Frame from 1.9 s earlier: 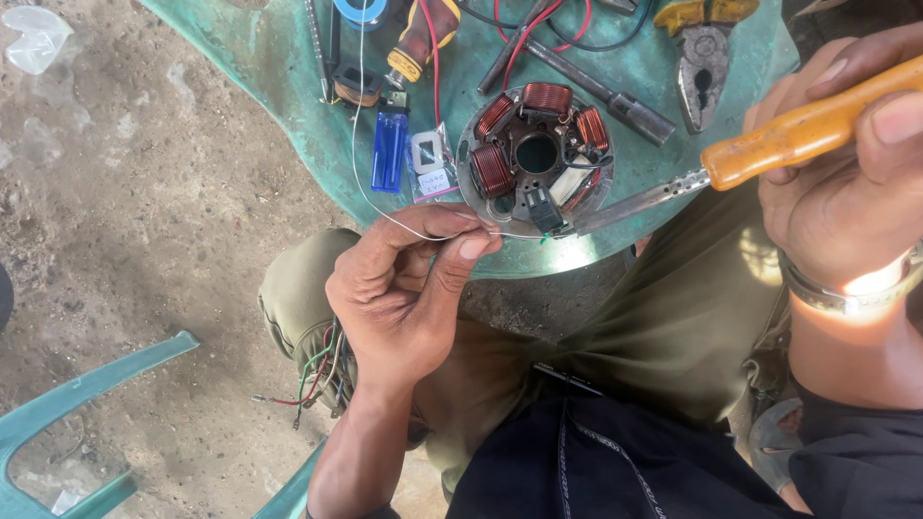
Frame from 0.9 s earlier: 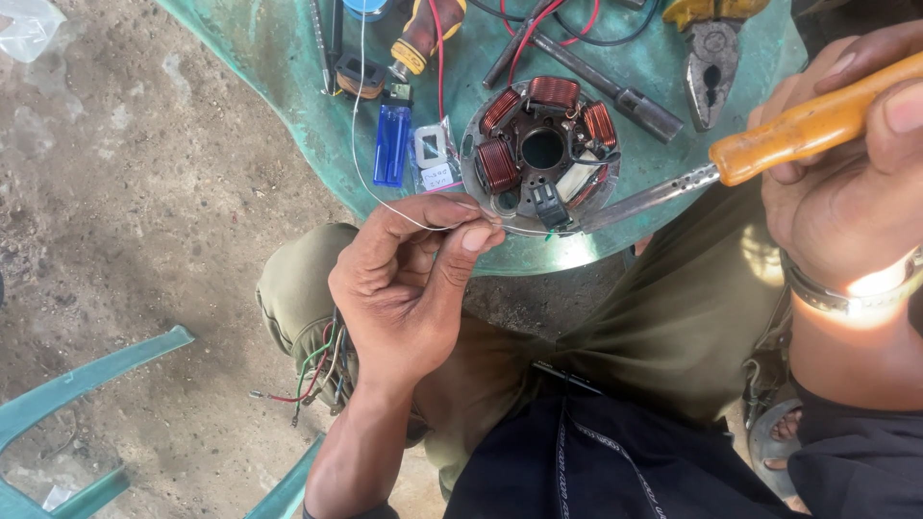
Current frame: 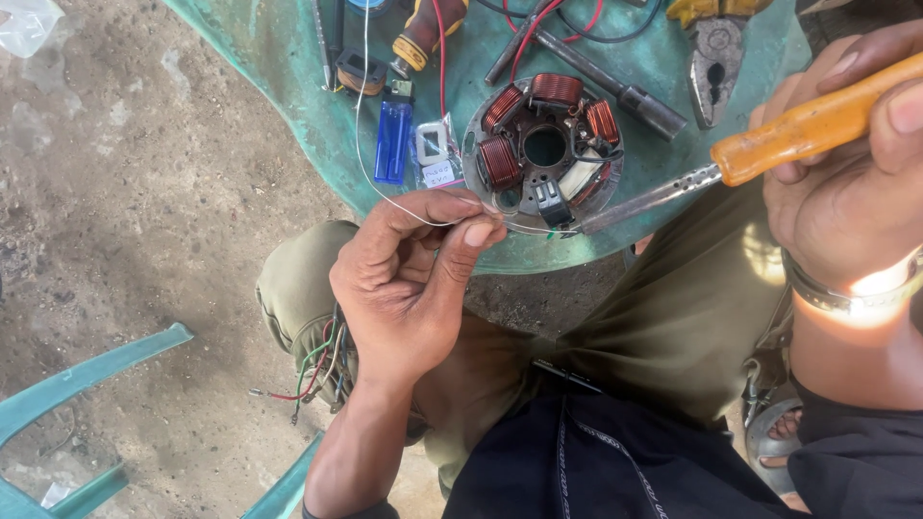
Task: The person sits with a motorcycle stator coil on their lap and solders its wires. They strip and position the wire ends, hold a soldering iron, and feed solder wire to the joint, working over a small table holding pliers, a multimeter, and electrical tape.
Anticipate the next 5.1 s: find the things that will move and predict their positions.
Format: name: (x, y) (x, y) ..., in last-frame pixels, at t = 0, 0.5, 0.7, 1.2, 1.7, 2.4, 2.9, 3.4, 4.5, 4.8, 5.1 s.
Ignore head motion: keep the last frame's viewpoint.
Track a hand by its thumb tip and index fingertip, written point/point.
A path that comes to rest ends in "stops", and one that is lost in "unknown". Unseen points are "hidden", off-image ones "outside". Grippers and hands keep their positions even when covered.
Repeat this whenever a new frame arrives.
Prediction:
right hand: (897, 93)/(840, 76) (893, 97)/(840, 82) (894, 97)/(841, 82) (892, 95)/(833, 79) (892, 94)/(835, 80) (886, 95)/(831, 80) (887, 94)/(832, 79) (890, 96)/(831, 80) (887, 98)/(832, 79) (889, 93)/(834, 78) (876, 94)/(829, 81)

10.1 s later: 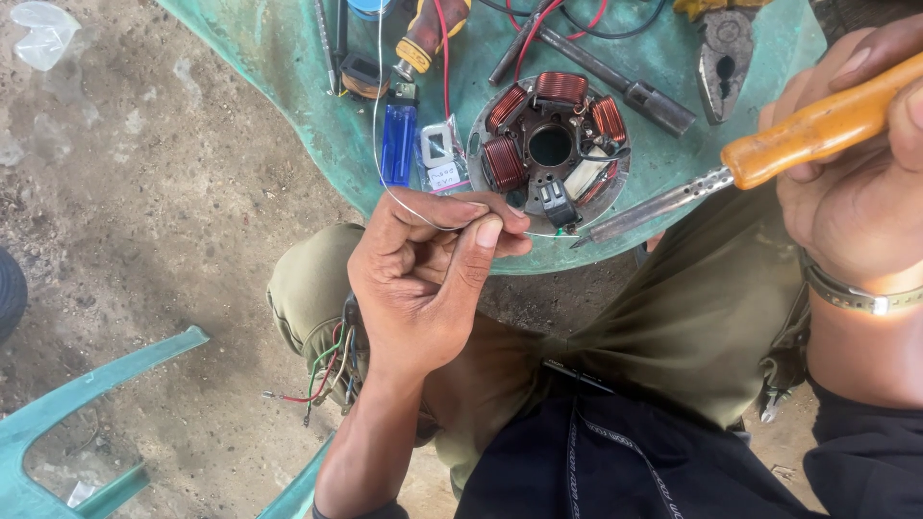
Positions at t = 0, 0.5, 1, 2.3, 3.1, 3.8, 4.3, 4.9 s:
thin silver solder wire: (398, 202) (397, 204) (399, 202) (413, 199) (492, 144) (522, 142) (512, 141) (476, 171)
left hand: (492, 231)/(469, 226) (491, 233)/(471, 230) (493, 234)/(473, 230) (507, 231)/(488, 223) (544, 207)/(535, 197) (554, 200)/(556, 191) (552, 204)/(553, 197) (561, 226)/(543, 212)
right hand: (910, 91)/(848, 77) (912, 85)/(848, 73) (909, 87)/(849, 75) (910, 92)/(853, 82) (901, 84)/(841, 78) (897, 73)/(838, 78) (903, 79)/(843, 76) (918, 74)/(841, 70)

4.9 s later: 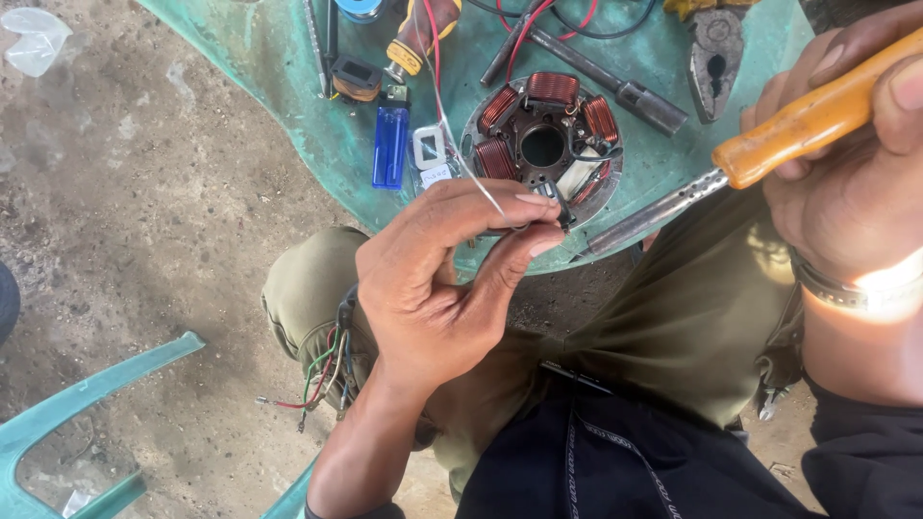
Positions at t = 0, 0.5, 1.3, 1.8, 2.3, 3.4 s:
left hand: (554, 227)/(536, 212) (547, 227)/(530, 208) (553, 226)/(535, 207) (540, 217)/(528, 205) (543, 218)/(531, 206) (542, 204)/(529, 196)
right hand: (908, 71)/(832, 68) (899, 70)/(829, 69) (902, 77)/(830, 69) (895, 75)/(828, 70) (894, 75)/(828, 70) (886, 79)/(834, 70)

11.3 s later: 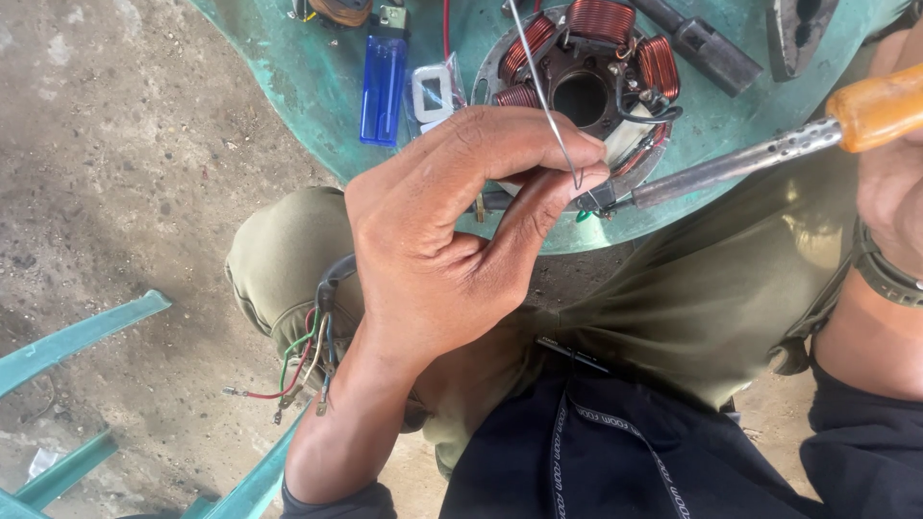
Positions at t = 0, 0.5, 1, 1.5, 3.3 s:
thin silver solder wire: (548, 115) (550, 116) (553, 119) (544, 118) (524, 122)
right hand: (912, 111)/(897, 127) (911, 105)/(906, 120) (918, 103)/(909, 119) (921, 107)/(907, 120) outside/(905, 124)

